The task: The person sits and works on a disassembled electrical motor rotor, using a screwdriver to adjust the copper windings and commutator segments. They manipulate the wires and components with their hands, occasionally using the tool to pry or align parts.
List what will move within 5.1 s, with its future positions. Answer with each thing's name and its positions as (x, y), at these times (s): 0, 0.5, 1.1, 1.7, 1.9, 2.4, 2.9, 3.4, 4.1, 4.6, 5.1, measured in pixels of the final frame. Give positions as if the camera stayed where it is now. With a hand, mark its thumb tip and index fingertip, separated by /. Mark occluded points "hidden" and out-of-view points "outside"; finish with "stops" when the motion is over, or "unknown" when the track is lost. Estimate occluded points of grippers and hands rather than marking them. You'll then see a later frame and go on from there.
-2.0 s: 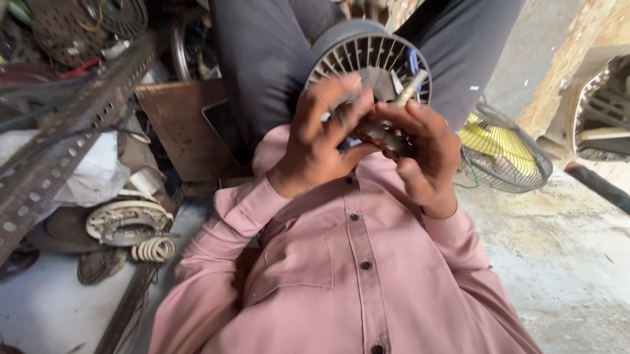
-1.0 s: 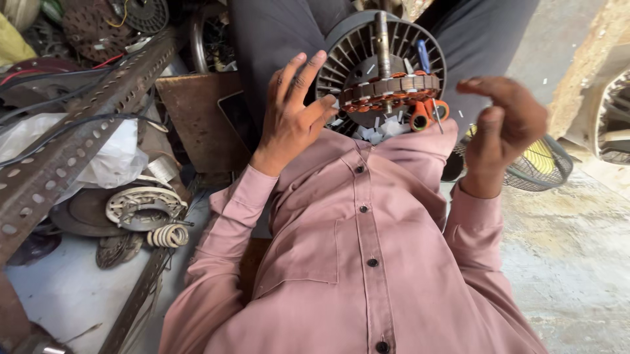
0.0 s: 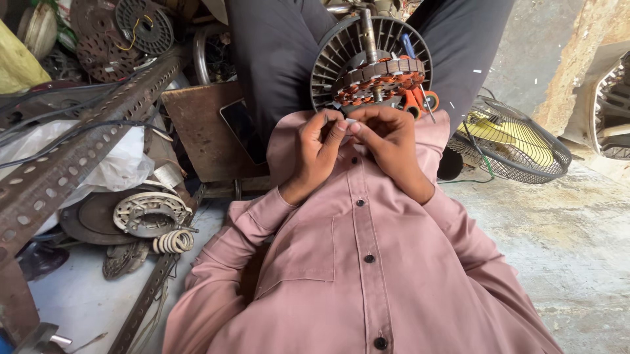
small white insulation paper piece: (349, 123) (358, 125) (372, 135) (377, 140) (376, 138) (383, 135) (379, 132) (383, 134) (379, 128) (411, 93) (407, 97)
left hand: (343, 120)/(344, 125) (353, 129)/(347, 125) (369, 134)/(370, 140) (378, 144)/(371, 146) (369, 134)/(371, 136) (382, 140)/(379, 135) (377, 128)/(375, 133) (379, 133)/(381, 128) (375, 124)/(375, 126) (375, 97)/(382, 86) (356, 111)/(361, 99)
right hand: (354, 126)/(352, 118) (366, 125)/(364, 120) (386, 134)/(379, 130) (382, 140)/(381, 137) (374, 148)/(379, 135) (388, 139)/(389, 132) (388, 137)/(386, 129) (389, 138)/(389, 130) (375, 137)/(383, 126) (416, 88)/(426, 89) (419, 77)/(428, 75)

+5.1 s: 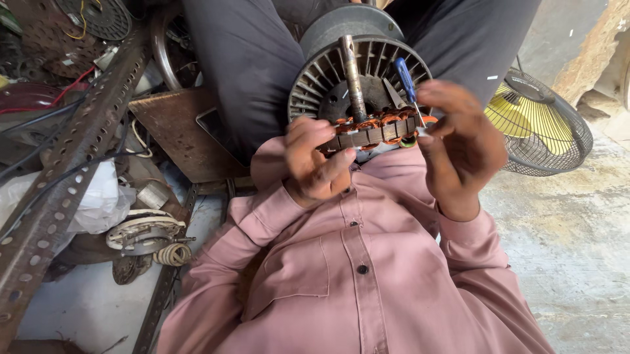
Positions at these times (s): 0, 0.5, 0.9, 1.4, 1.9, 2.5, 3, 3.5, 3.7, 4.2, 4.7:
copper-wound motor rotor with shaft: (369, 132) (343, 160) (369, 152) (369, 153) (367, 147) (369, 158) (370, 156) (346, 161) (349, 150) (351, 165) (357, 145)
small white insulation paper piece: (404, 158) (399, 164) (395, 168) (385, 174) (379, 163) (378, 175) (371, 176) (367, 175) (365, 175) (362, 175) (367, 173)
left hand: (348, 153)/(350, 158) (357, 165)/(338, 152) (376, 164)/(379, 145) (362, 182)/(364, 144) (362, 167)/(365, 146) (361, 168)/(363, 156) (363, 163)/(360, 154) (344, 159)/(336, 148) (342, 155)/(335, 142) (360, 191)/(348, 156) (373, 180)/(354, 145)
right hand: (421, 132)/(433, 132) (392, 194)/(392, 195) (406, 165)/(408, 172) (397, 176)/(395, 174) (398, 163)/(393, 165) (397, 174)/(390, 178) (387, 174)/(387, 177) (354, 179)/(359, 182) (353, 173)/(353, 172) (368, 180)/(382, 162) (374, 173)/(388, 164)

